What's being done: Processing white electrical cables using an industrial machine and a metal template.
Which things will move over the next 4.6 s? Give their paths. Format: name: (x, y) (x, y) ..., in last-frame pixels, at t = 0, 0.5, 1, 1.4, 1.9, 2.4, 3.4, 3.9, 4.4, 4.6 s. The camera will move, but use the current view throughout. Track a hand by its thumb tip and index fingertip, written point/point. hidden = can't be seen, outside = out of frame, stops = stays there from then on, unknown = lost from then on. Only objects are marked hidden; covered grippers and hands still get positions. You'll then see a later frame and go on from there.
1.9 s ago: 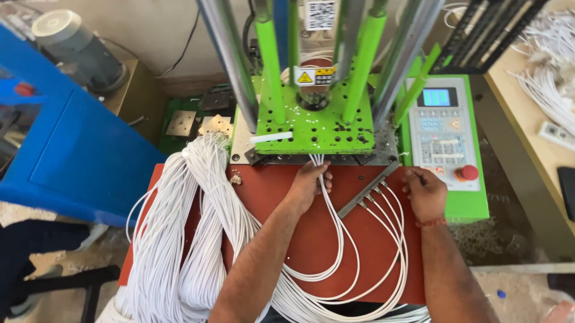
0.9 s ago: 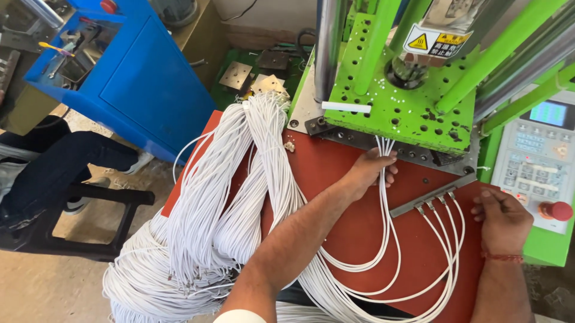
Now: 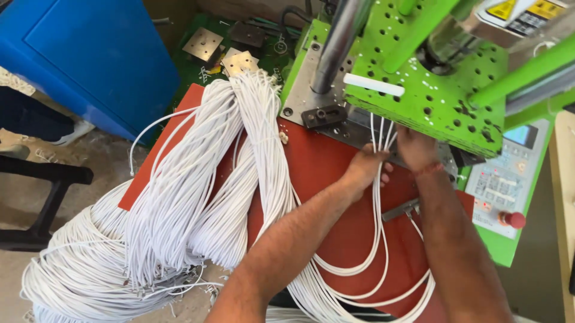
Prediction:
grey metal template bar: (401, 210) (401, 210) (401, 210) (401, 210) (401, 210) (401, 210) (393, 206) (393, 141) hidden hidden
bunch of four white cables: (426, 285) (426, 285) (426, 285) (426, 285) (426, 285) (426, 285) (420, 285) (408, 245) (377, 217) (373, 222)
right hand: (398, 126)/(402, 118) (412, 91)/(412, 83) (400, 115)/(396, 116) (474, 266)/(464, 259) (436, 147)/(429, 146) (447, 105)/(442, 101) (411, 218)/(414, 203) (394, 146)/(400, 139) (399, 120)/(403, 111) (395, 121)/(399, 112)

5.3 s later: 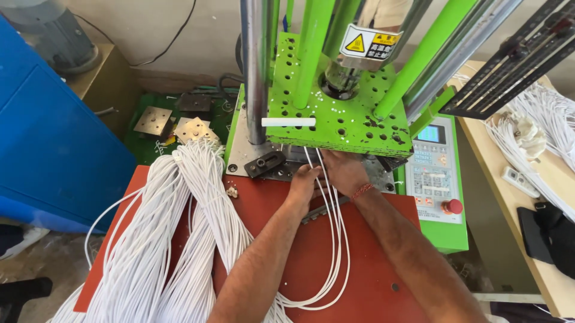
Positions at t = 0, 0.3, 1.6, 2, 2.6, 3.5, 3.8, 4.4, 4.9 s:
bunch of four white cables: (340, 238) (340, 238) (365, 248) stops

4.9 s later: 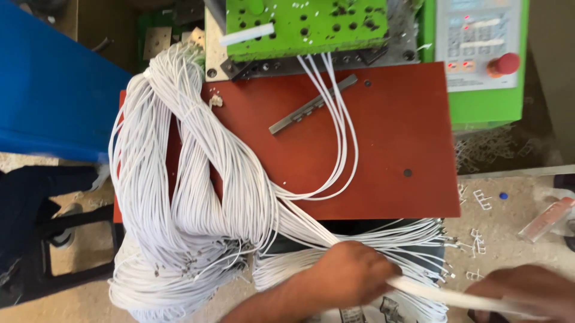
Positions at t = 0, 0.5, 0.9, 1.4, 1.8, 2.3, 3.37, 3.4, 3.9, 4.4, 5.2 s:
grey metal template bar: (313, 104) (313, 104) (313, 104) (353, 97) (374, 85) (370, 87) (376, 92) stops
bunch of four white cables: (364, 265) (395, 224) (402, 197) (406, 191) (407, 187) (412, 192) (406, 197) (406, 198) (400, 197) (402, 194) (403, 191)
left hand: (390, 289)/(389, 268) (402, 235)/(390, 237) (340, 189)/(339, 168) (313, 126)/(316, 106) (383, 86)/(383, 56) (392, 104)/(398, 82) (348, 118)/(341, 110) (350, 119)/(342, 111) (351, 123)/(342, 113) stops
right hand: (487, 301)/(464, 288) (433, 196)/(405, 180) (419, 108)/(403, 108) (403, 107)/(400, 113) (390, 122)/(387, 125) (389, 120)/(389, 130) (375, 118)/(377, 113) (374, 118)/(376, 113) (373, 121)/(375, 120) (382, 113)/(387, 107) (394, 103)/(400, 99)

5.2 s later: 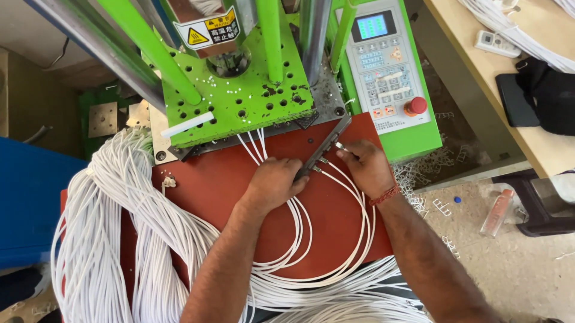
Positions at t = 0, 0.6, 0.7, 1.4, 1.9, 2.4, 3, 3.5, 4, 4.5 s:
bunch of four white cables: (301, 224) (301, 224) (301, 224) (301, 224) (301, 224) (301, 224) (301, 224) (301, 224) (304, 213) (294, 218)
bunch of four white cables: (367, 233) (368, 233) (368, 233) (368, 232) (366, 231) (368, 230) (372, 233) (369, 220) stops
left hand: (305, 179)/(295, 174) (307, 181)/(296, 174) (306, 181)/(296, 174) (306, 182)/(295, 175) (306, 183)/(296, 177) (305, 184)/(297, 177) (306, 186)/(298, 178) (298, 172)/(293, 159) (257, 140)/(253, 130) (258, 136)/(266, 141)
right hand: (340, 153)/(344, 148) (336, 157)/(338, 149) (336, 156)/(338, 148) (340, 154)/(341, 153) (337, 157)/(341, 153) (348, 148)/(350, 142) (344, 152)/(347, 147) (361, 142)/(366, 133) (364, 141)/(364, 135) (366, 141)/(366, 137)

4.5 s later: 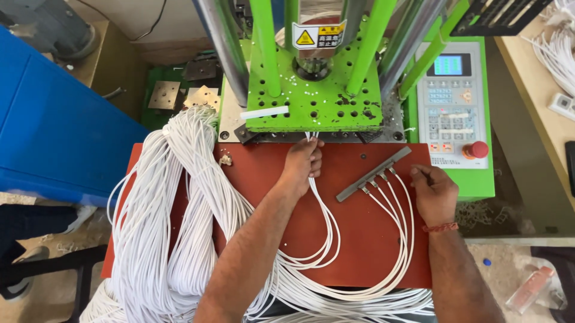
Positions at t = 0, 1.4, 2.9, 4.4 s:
right hand: (414, 170)/(415, 166) (415, 171)/(416, 168) (299, 89)/(306, 76) unknown

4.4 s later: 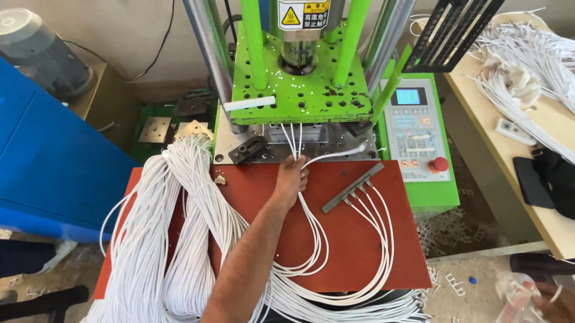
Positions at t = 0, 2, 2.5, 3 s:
grey metal template bar: (353, 188) (340, 190) (317, 135) hidden
bunch of four white cables: (386, 247) (377, 245) (352, 215) (331, 202)

